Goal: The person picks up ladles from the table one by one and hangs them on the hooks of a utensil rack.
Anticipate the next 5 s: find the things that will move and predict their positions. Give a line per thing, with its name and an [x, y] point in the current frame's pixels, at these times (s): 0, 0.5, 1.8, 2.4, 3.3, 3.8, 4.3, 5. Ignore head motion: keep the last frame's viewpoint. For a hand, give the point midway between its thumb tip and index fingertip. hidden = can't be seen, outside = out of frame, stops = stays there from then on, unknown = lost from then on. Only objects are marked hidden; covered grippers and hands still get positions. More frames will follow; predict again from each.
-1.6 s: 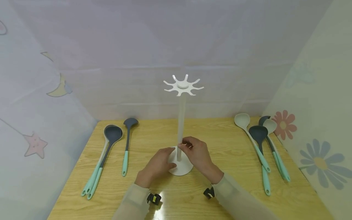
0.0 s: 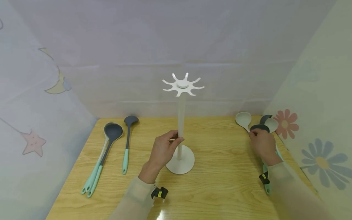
white ladle with mint handle: [250, 133] [254, 142] [237, 132] [232, 133] [225, 132] [214, 133] [202, 135] [196, 136]
right hand: [254, 134] [262, 144] [238, 132] [234, 130] [226, 130] [213, 132] [202, 135] [197, 136]

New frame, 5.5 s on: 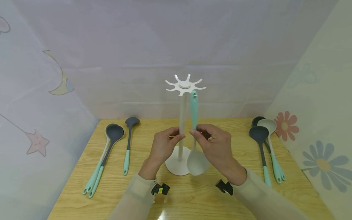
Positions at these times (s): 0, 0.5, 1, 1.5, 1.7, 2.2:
white ladle with mint handle: [195, 133] [191, 130] stops
left hand: [188, 133] [188, 133] [188, 132] [179, 115] [183, 100] [187, 94]
right hand: [196, 132] [193, 130] [191, 128] [196, 131] [206, 128] [232, 132]

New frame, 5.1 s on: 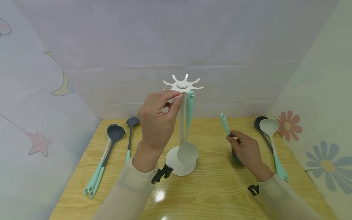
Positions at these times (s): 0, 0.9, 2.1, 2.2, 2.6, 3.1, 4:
dark ladle with mint handle: hidden [213, 125] [201, 123] [200, 122] [196, 121] [193, 121] [193, 121]

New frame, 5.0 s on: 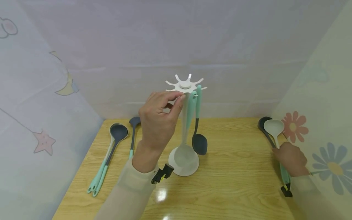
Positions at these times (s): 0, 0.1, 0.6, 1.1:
right hand: [282, 152] [284, 155] [287, 159] [281, 156]

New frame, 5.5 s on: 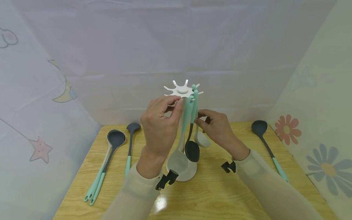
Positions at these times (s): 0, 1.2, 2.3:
left hand: [186, 99] [184, 98] [174, 94]
right hand: [198, 117] [205, 120] [214, 123]

